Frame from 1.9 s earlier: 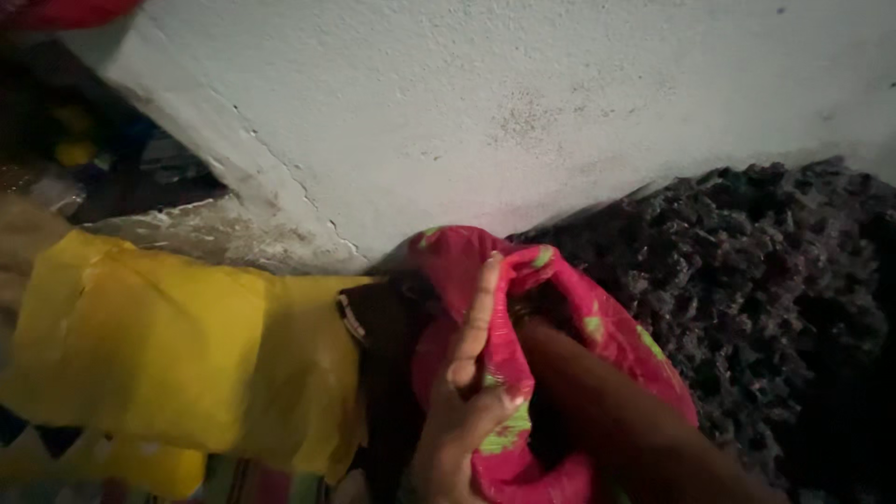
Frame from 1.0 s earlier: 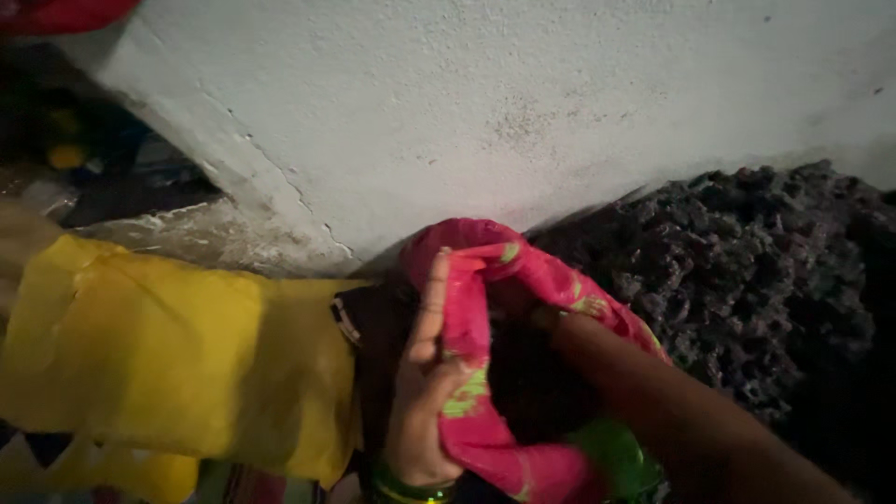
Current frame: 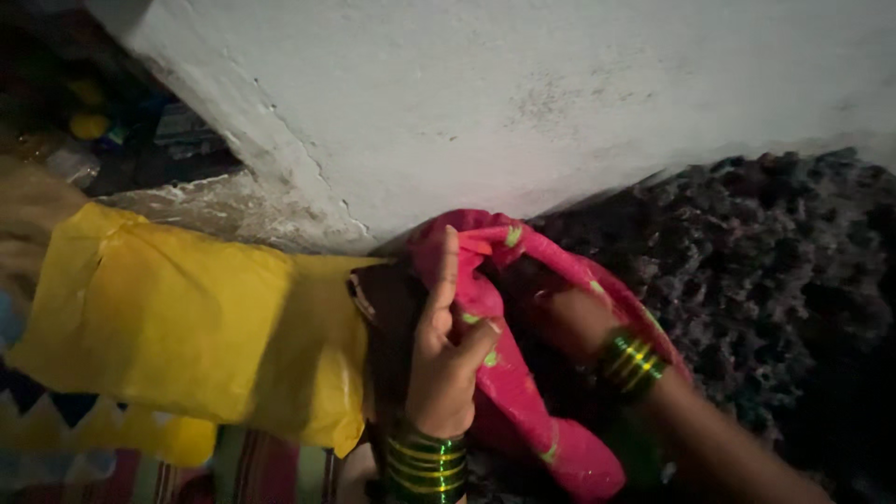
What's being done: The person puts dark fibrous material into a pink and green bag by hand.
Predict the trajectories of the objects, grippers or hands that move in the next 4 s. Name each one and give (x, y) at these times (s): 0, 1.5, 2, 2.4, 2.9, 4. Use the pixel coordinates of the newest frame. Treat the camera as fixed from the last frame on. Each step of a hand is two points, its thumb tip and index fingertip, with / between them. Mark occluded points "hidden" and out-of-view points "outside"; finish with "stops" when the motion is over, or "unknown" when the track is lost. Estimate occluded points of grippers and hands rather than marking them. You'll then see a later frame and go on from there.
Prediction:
pink and green cloth bag: (532, 350) (490, 340) (528, 336) (524, 337) (510, 326) (472, 307)
left hand: (502, 329)/(451, 234) (603, 319)/(547, 227) (488, 285)/(443, 221) (461, 287)/(444, 244) (539, 364)/(517, 340) (437, 301)/(435, 281)
right hand: (539, 302)/(527, 295) (529, 363)/(520, 337) (505, 358)/(490, 332) (561, 368)/(545, 335) (602, 353)/(583, 320) (575, 415)/(567, 400)

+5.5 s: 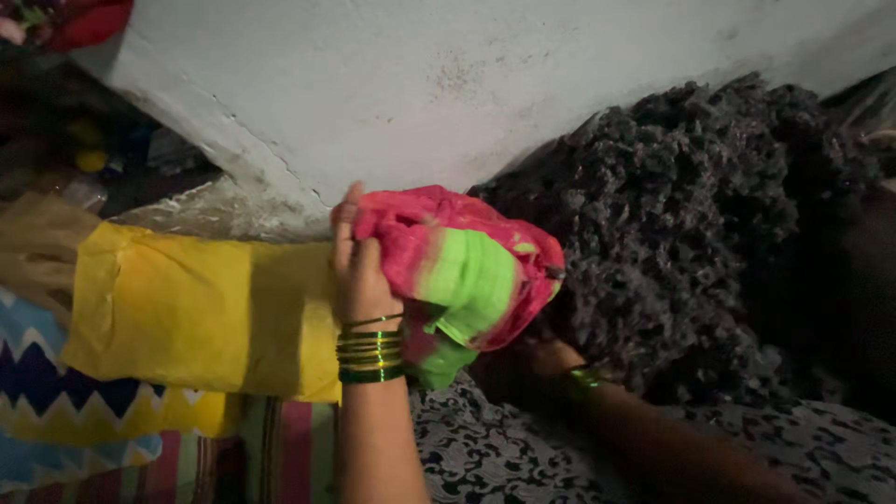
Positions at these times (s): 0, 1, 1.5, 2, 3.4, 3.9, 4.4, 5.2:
pink and green cloth bag: (455, 273) (482, 308) (515, 301) (503, 304) (449, 298) (436, 303) (444, 298) (463, 307)
left hand: (374, 233)/(359, 194) (501, 317)/(500, 312) (449, 293)/(437, 248) (459, 303)/(453, 233) (417, 305)/(409, 223) (416, 304)/(408, 222) (412, 306)/(408, 223) (422, 305)/(420, 226)
right hand: (532, 367)/(527, 355) (561, 332)/(547, 303) (620, 280)/(624, 229) (640, 329)/(628, 272) (516, 261)/(513, 252) (458, 327)/(446, 302) (441, 293)/(431, 274) (690, 365)/(699, 305)

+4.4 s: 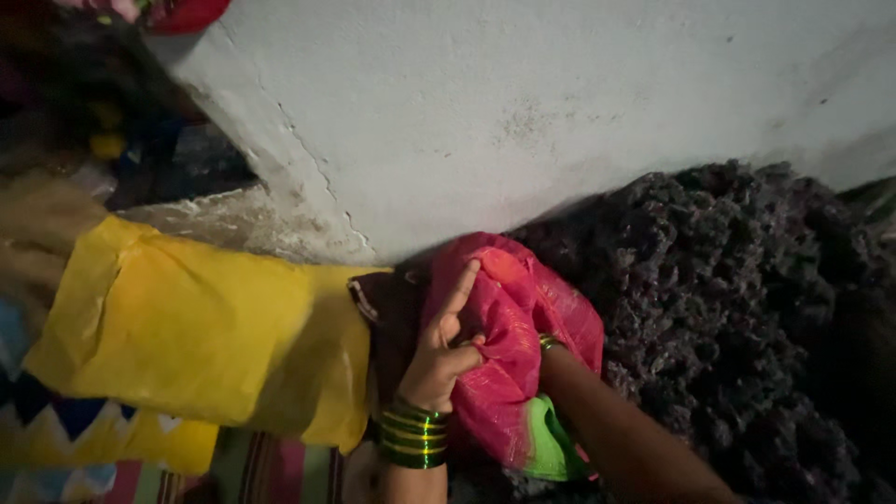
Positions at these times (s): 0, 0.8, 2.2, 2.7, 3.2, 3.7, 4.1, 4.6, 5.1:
left hand: (476, 359)/(474, 265) (480, 356)/(479, 268) (471, 364)/(478, 265) (452, 355)/(449, 260) (453, 361)/(452, 256) (450, 357)/(447, 261) stops
right hand: (463, 333)/(452, 312) (705, 431)/(714, 371) (520, 298)/(532, 279) (516, 386)/(495, 368) (491, 322)/(500, 310) (490, 349)/(480, 327) (491, 337)/(483, 318) (514, 354)/(499, 330) (503, 391)/(485, 360)

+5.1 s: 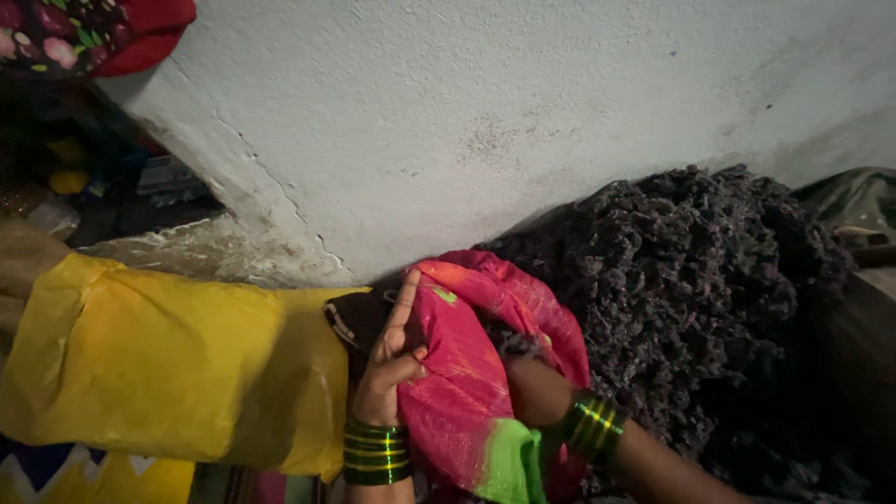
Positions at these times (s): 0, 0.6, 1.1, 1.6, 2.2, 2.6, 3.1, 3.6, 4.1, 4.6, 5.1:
pink and green cloth bag: (487, 372) (494, 371) (511, 378) (504, 368) (503, 369) (490, 369) (496, 358) (492, 368) (483, 368) (494, 359) (497, 366)
handful of dark fibers: hidden hidden hidden (678, 354) (718, 333) (542, 355) (551, 290) (494, 342) hidden hidden hidden
left hand: (418, 373)/(414, 278) (421, 368)/(420, 284) (444, 359)/(442, 281) (445, 350)/(451, 298) (478, 357)/(462, 317) (480, 364)/(471, 288) (459, 361)/(466, 300) (438, 347)/(425, 289) (449, 353)/(421, 276) (441, 352)/(427, 277) (441, 348)/(420, 276)
right hand: (483, 401)/(466, 371) (570, 334)/(555, 323) (598, 415)/(597, 372) (687, 362)/(690, 344) (705, 346)/(719, 316) (571, 325)/(564, 300) (510, 302)/(506, 279) (494, 393)/(471, 351) (467, 349)/(470, 317) (501, 320)/(501, 294) (510, 354)/(504, 324)

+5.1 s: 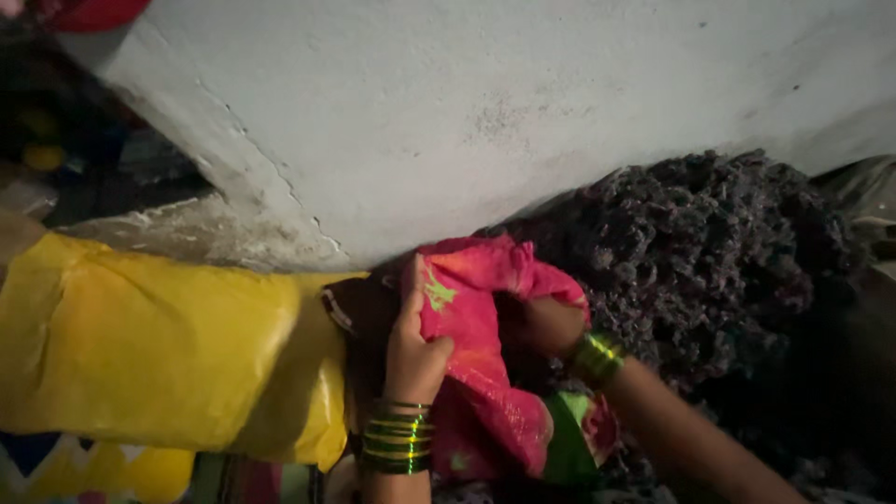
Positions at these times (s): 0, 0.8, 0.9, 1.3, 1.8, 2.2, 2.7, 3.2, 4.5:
handful of dark fibers: hidden hidden hidden hidden hidden hidden (695, 340) (530, 359) hidden
right hand: (511, 342)/(503, 310) (502, 426)/(477, 404) (523, 410)/(496, 389) (597, 320)/(581, 297) (632, 395)/(636, 360) (596, 401)/(583, 379) (694, 361)/(698, 332) (547, 350)/(532, 334) (476, 407)/(467, 387)

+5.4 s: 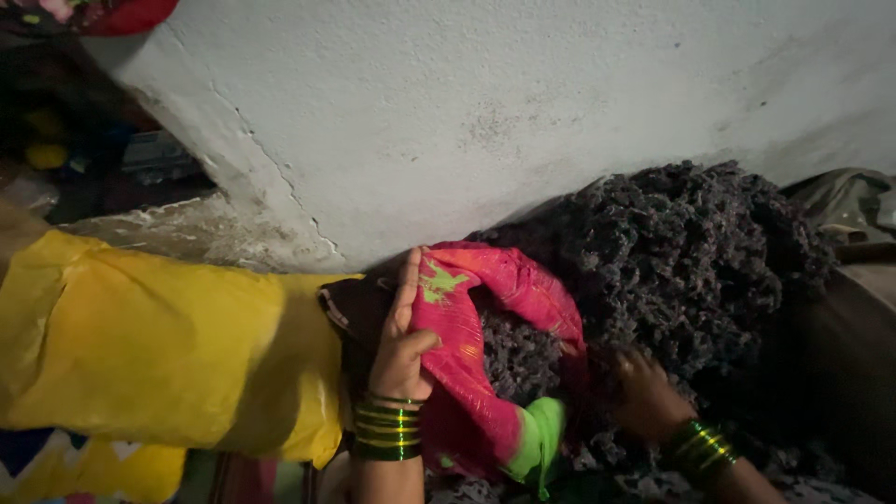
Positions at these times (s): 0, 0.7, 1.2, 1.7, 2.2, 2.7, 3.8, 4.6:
handful of dark fibers: hidden (640, 349) (519, 290) hidden hidden hidden hidden hidden
right hand: (592, 409)/(593, 356) (649, 371)/(639, 325) (523, 289)/(519, 281) (500, 309)/(504, 283) (504, 420)/(481, 390) (484, 436)/(459, 421) (604, 340)/(588, 329) (553, 471)/(540, 424)

